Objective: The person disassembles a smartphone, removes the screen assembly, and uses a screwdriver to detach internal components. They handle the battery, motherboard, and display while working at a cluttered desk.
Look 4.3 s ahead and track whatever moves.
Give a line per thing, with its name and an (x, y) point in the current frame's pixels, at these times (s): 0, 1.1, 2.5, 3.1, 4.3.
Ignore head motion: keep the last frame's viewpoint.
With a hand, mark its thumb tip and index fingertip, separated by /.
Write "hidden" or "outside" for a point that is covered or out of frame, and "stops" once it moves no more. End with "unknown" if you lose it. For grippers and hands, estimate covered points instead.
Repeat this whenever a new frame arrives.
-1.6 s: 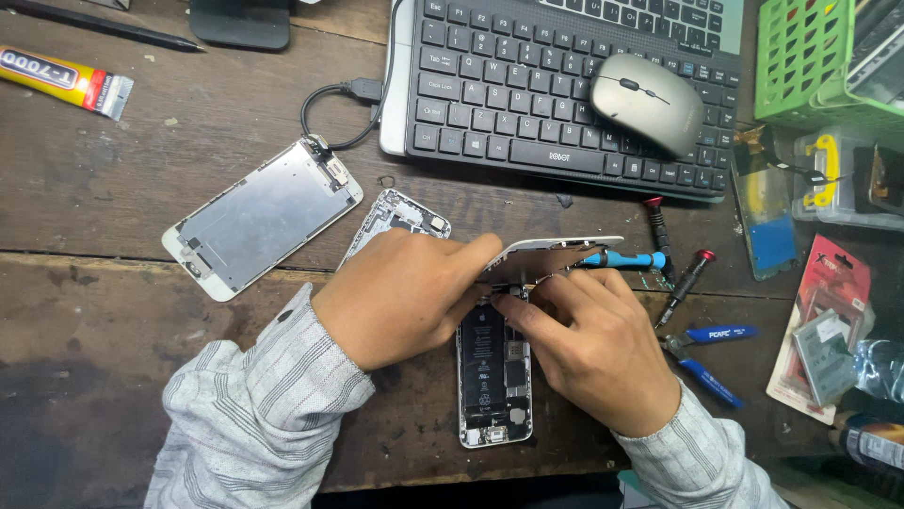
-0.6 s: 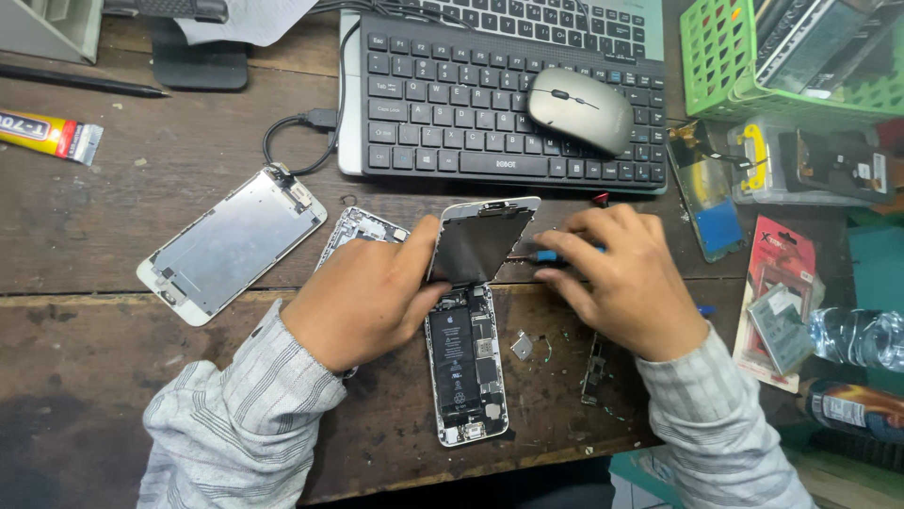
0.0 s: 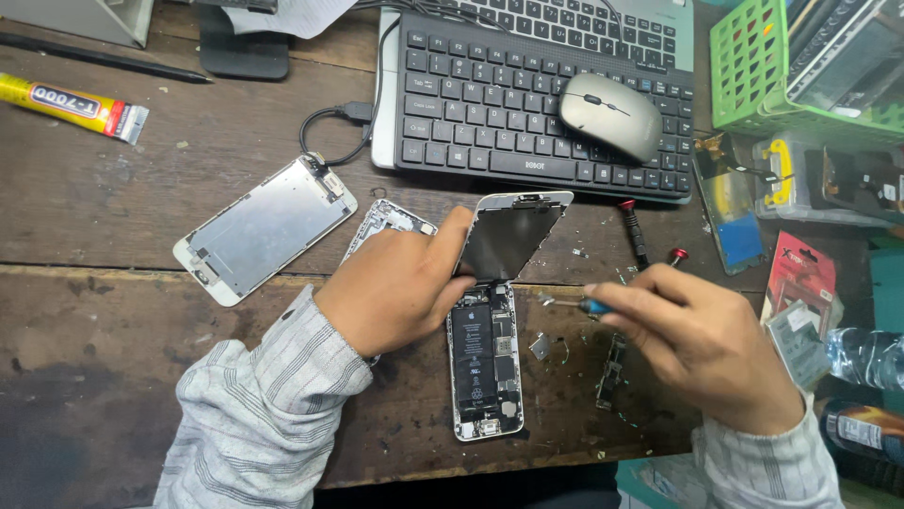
blue precision screwdriver: (597, 305) (538, 298) (518, 301) (518, 304) (524, 306)
left hand: (466, 285)/(463, 225) (468, 283)/(471, 207) stops
right hand: (609, 321)/(594, 290) (586, 298)/(547, 288) (525, 313)/(567, 314) (523, 327)/(526, 281) (533, 330)/(531, 292)

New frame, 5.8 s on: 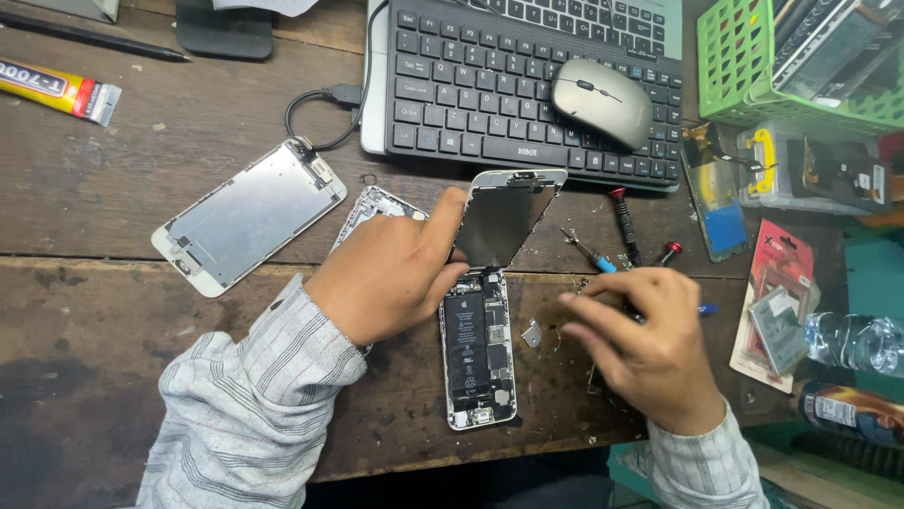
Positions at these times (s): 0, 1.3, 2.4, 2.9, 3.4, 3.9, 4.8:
small silver metal cover plate: (533, 335) hidden (490, 296) (489, 294) (491, 294) hidden hidden
white phone display panel with dark reflective back: (506, 219) (508, 218) (510, 220) (509, 220) (520, 233) (522, 243) (509, 233)
left hand: (459, 268)/(459, 197) (459, 270)/(460, 198) (458, 272)/(462, 201) (458, 272)/(461, 196) (462, 272)/(467, 234) (455, 272)/(461, 247) (460, 272)/(459, 238)
right hand: (565, 324)/(564, 300) (535, 338)/(543, 337) (497, 287)/(502, 293) (499, 283)/(497, 281) (528, 318)/(491, 291) (516, 331)/(488, 293) (507, 344)/(488, 290)

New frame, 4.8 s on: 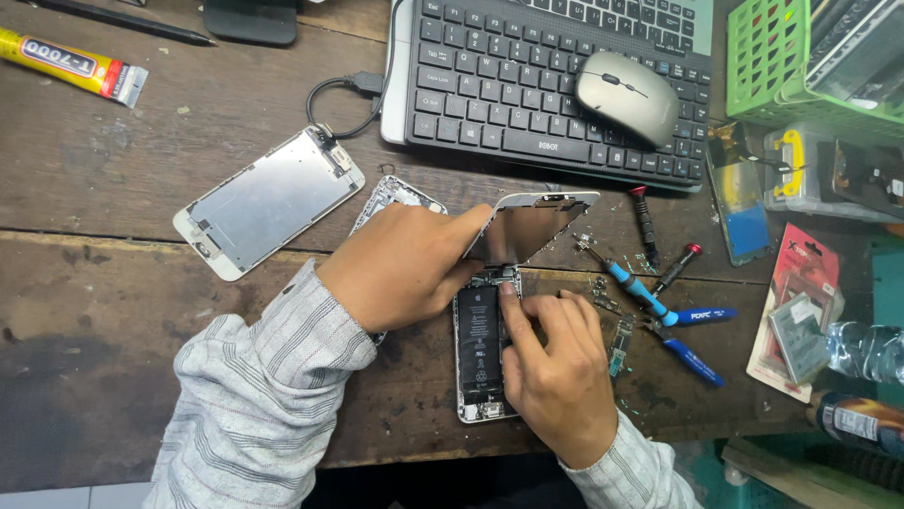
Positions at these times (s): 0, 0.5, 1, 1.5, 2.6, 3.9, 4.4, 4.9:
left hand: (475, 266)/(476, 232) (475, 266)/(480, 218) (479, 268)/(484, 194) (480, 257)/(424, 199) (494, 342)/(506, 285) stops
right hand: (520, 341)/(503, 286) (520, 338)/(506, 285) (523, 338)/(506, 284) (526, 332)/(511, 284) (565, 305)/(513, 282) (551, 320)/(522, 302) stops

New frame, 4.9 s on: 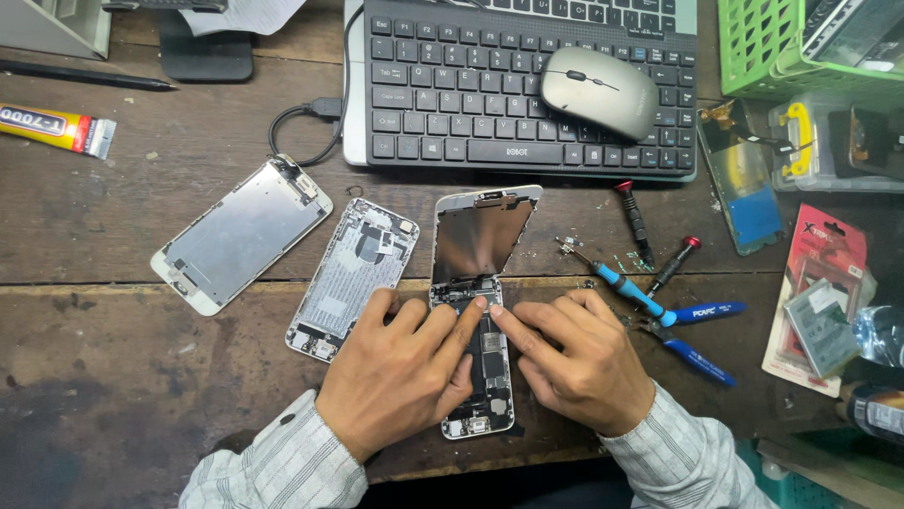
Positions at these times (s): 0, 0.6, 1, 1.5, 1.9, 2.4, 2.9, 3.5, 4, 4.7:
blue precision screwdriver: (624, 286) (624, 286) (624, 286) (624, 286) (630, 287) (660, 274) (610, 309) (590, 296) (631, 283) (643, 291)
right hand: (527, 338)/(496, 311) (536, 332)/(495, 305) (519, 330)/(488, 297) (527, 337)/(492, 301) (632, 304)/(644, 280) (682, 295)/(680, 272) (644, 297)/(642, 300) (619, 283)/(626, 290) (661, 280)/(664, 280) (649, 303)/(637, 284)

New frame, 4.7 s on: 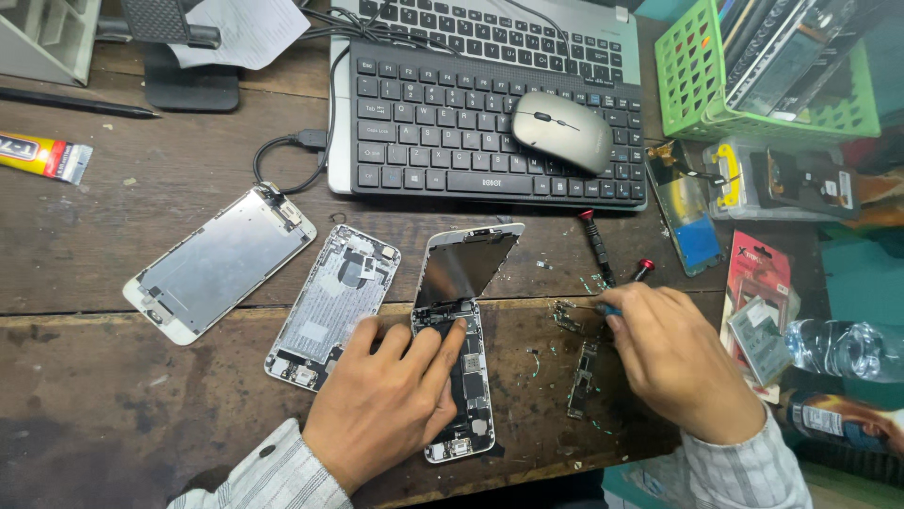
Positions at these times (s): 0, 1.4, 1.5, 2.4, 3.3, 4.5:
blue precision screwdriver: (607, 310) hidden hidden (608, 284) (597, 275) (590, 303)
right hand: (614, 320)/(602, 304) (613, 276)/(598, 260) (613, 282)/(593, 246) (605, 297)/(606, 270) (606, 284)/(603, 264) (595, 300)/(582, 293)

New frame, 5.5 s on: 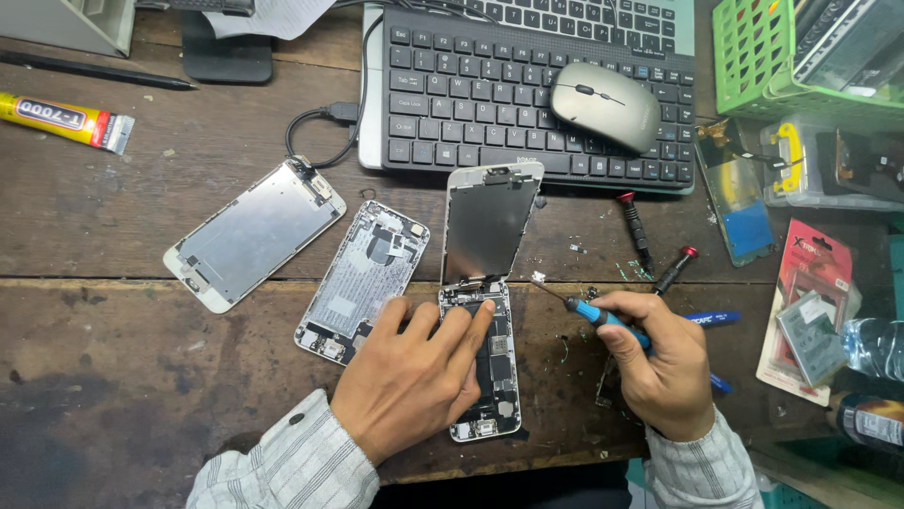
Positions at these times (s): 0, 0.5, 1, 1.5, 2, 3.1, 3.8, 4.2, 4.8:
blue precision screwdriver: (597, 315) (570, 333) (565, 337) stops
left hand: (477, 360)/(491, 300) (477, 357)/(471, 327) (474, 360)/(474, 323) (472, 361)/(470, 327) (473, 361)/(483, 312) (474, 362)/(473, 326) (473, 362)/(478, 319) stops
right hand: (606, 326)/(600, 305) (584, 338)/(579, 319) (574, 341)/(568, 322) (572, 344)/(567, 325) (568, 354)/(570, 323) stops

